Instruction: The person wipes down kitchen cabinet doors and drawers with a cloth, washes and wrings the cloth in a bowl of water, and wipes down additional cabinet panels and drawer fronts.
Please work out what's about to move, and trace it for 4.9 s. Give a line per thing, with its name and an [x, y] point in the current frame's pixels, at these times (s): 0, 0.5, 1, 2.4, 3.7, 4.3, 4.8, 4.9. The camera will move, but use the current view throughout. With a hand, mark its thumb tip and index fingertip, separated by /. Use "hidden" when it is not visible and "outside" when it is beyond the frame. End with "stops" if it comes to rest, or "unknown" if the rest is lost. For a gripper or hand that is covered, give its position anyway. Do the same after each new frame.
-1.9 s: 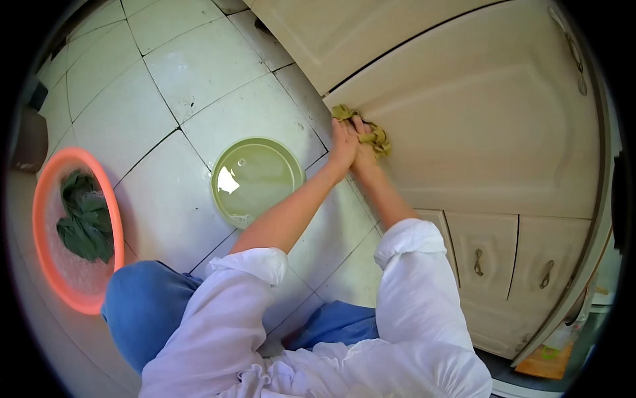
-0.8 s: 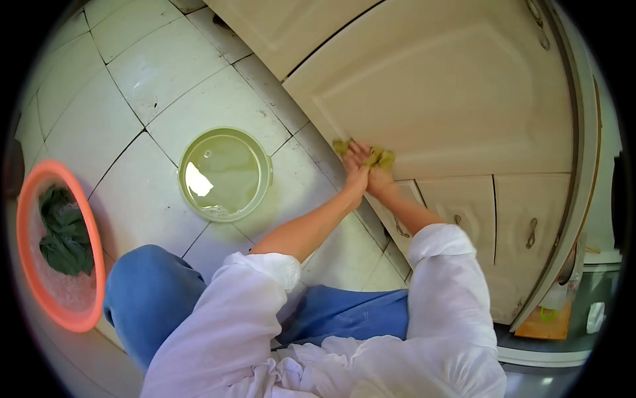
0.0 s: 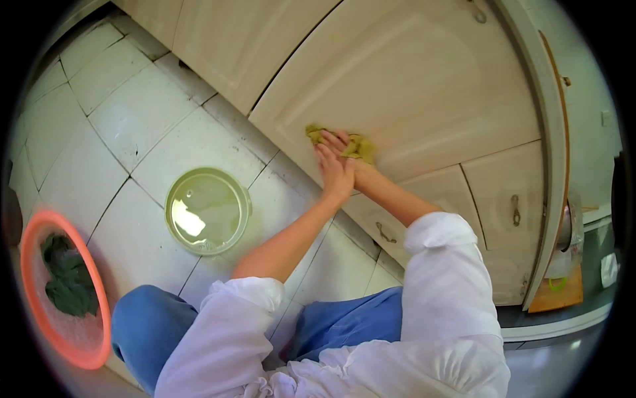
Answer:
yellow-green cleaning cloth: [346, 143] [345, 98] [231, 185] [208, 199] [202, 209] [201, 202] [204, 203] [202, 207]
left hand: [346, 157]/[318, 139] [345, 111]/[311, 85] [230, 180]/[230, 156] [225, 175]/[229, 163] [195, 212]/[198, 194] [198, 199]/[204, 208] [202, 204]/[185, 190] [207, 207]/[190, 195]
right hand: [324, 165]/[313, 143] [318, 107]/[308, 83] [234, 150]/[228, 144] [218, 198]/[211, 194] [211, 214]/[213, 203] [185, 210]/[194, 215] [211, 195]/[216, 193] [208, 209]/[212, 205]

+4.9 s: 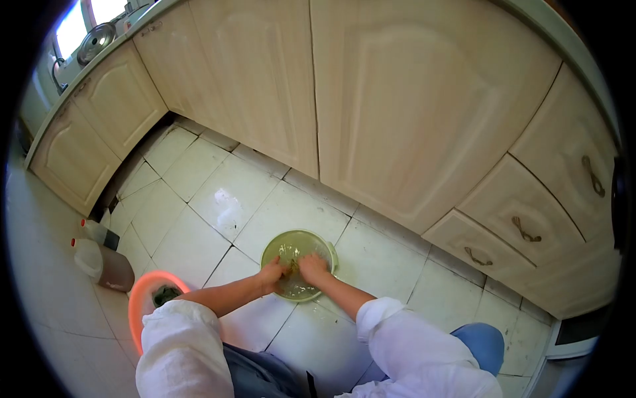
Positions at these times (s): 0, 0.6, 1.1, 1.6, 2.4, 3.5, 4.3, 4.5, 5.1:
yellow-green cleaning cloth: [292, 267] [292, 266] [292, 265] [284, 257] [280, 266] [278, 252] [292, 273] [287, 274] [291, 233]
left hand: [291, 265]/[280, 258] [279, 253]/[292, 258] [285, 277]/[291, 263] [279, 247]/[294, 243] [289, 264]/[294, 260] [285, 261]/[283, 261] [287, 277]/[285, 271] [282, 273]/[285, 263] [277, 235]/[283, 224]
right hand: [299, 268]/[304, 264] [275, 261]/[282, 268] [300, 270]/[297, 261] [284, 256]/[286, 248] [308, 266]/[289, 254] [296, 273]/[288, 256] [286, 279]/[287, 271] [281, 287]/[282, 281] [303, 235]/[295, 212]

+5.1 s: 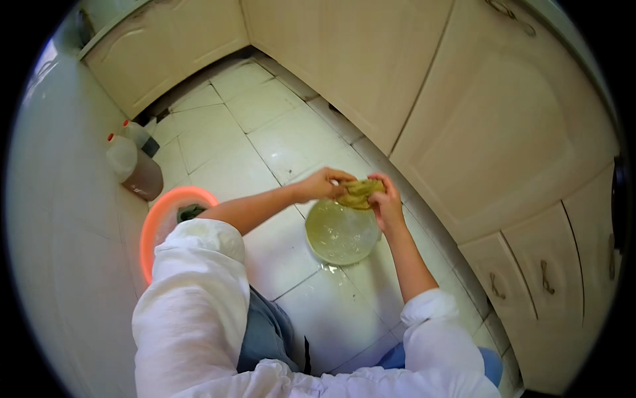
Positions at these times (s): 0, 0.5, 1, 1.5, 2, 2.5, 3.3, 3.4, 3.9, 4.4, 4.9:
yellow-green cleaning cloth: [360, 193] [371, 158] [387, 195] [423, 158] [525, 80] [507, 37] [496, 33] [496, 32] [527, 59] [526, 17] [510, 17]
left hand: [347, 190]/[355, 182] [353, 133]/[355, 131] [388, 166]/[387, 168] [394, 127]/[402, 116] [523, 99]/[512, 61] [499, 54]/[484, 19] [495, 42]/[487, 12] [498, 42]/[489, 12] [526, 69]/[519, 33] [511, 35]/outside [511, 59]/[495, 26]
right hand: [369, 199]/[369, 176] [380, 190]/[388, 176] [417, 162]/[401, 159] [469, 165]/[460, 175] [524, 111]/[522, 97] [513, 68]/[505, 55] [492, 65]/[490, 38] [489, 69]/[489, 36] [524, 105]/[523, 76] [521, 34]/[520, 6] [508, 27]/[504, 13]

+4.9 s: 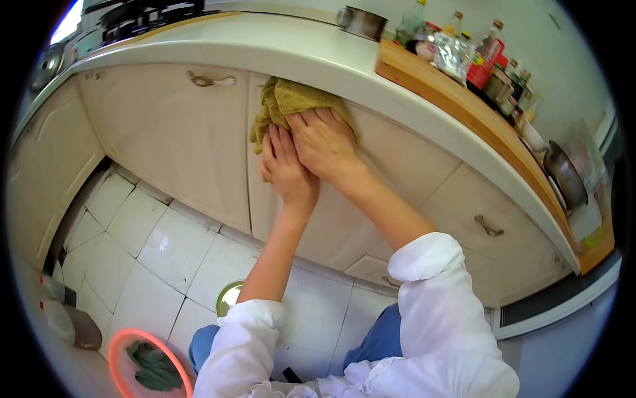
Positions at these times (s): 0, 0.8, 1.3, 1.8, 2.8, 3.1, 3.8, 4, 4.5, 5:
yellow-green cleaning cloth: [298, 107] [306, 152] [295, 157] [358, 221] [261, 201] [252, 179] [314, 255] [327, 260] [287, 247] [291, 249]
left hand: [308, 148]/[283, 127] [315, 182]/[290, 153] [304, 190]/[278, 165] [363, 249]/[362, 228] [260, 224]/[245, 211] [271, 192]/[245, 171] [303, 258]/[307, 255] [325, 262]/[327, 263] [288, 247]/[278, 242] [299, 259]/[283, 249]
right hand: [293, 131]/[289, 112] [308, 183]/[308, 164] [297, 185]/[289, 171] [355, 239]/[362, 218] [265, 226]/[265, 221] [269, 192]/[258, 173] [313, 269]/[306, 260] [342, 276]/[331, 265] [289, 256]/[282, 246] [305, 267]/[297, 254]

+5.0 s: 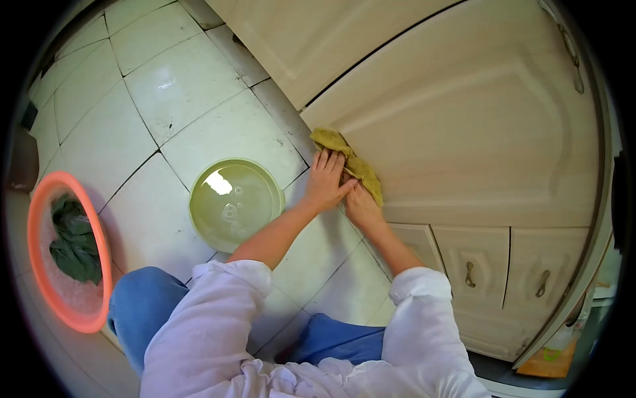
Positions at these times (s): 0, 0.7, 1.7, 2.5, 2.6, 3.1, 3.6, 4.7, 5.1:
yellow-green cleaning cloth: [350, 162] [344, 152] [525, 91] [420, 192] [393, 201] [460, 203] [448, 210] [366, 192] [398, 213]
left hand: [354, 181]/[342, 155] [349, 164]/[335, 139] [539, 116]/[547, 81] [426, 216]/[435, 197] [396, 221]/[403, 204] [423, 241]/[428, 209] [423, 237]/[433, 214] [363, 187]/[346, 179] [386, 193]/[383, 189]
right hand: [350, 194]/[351, 173] [335, 184]/[337, 163] [505, 121]/[511, 108] [416, 221]/[418, 216] [392, 226]/[394, 221] [448, 229]/[447, 222] [442, 227]/[451, 219] [359, 212]/[357, 197] [390, 220]/[388, 204]

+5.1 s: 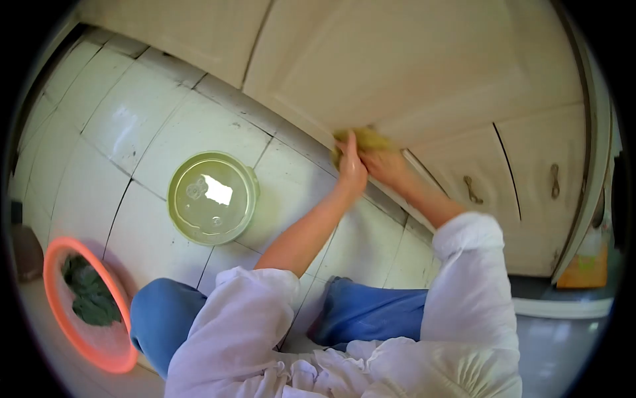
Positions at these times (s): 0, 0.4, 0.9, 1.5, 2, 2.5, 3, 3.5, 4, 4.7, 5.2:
yellow-green cleaning cloth: [362, 143] [355, 86] [571, 100] [569, 149] [570, 153] [571, 134] [597, 158] [598, 158] hidden hidden [587, 220]
cream drawer with metal handle: [554, 181] [554, 181] [554, 181] [554, 181] [554, 181] [553, 188] [555, 217] [555, 209] [555, 206] [560, 220] [555, 218]
left hand: [339, 128]/[340, 126] [379, 98]/[338, 76] [575, 136]/[575, 88] [562, 163]/[569, 135] [576, 148]/[574, 120] [580, 132]/[575, 91] unknown
right hand: [355, 153]/[346, 138] [368, 119]/[365, 109] [557, 117]/[558, 103] [563, 176]/[566, 166] [554, 201]/[563, 192] [556, 201]/[564, 195] [554, 233]/[564, 223] [559, 219]/[565, 207] [556, 222]/[565, 211] [561, 237]/[567, 231] [554, 240]/[562, 227]

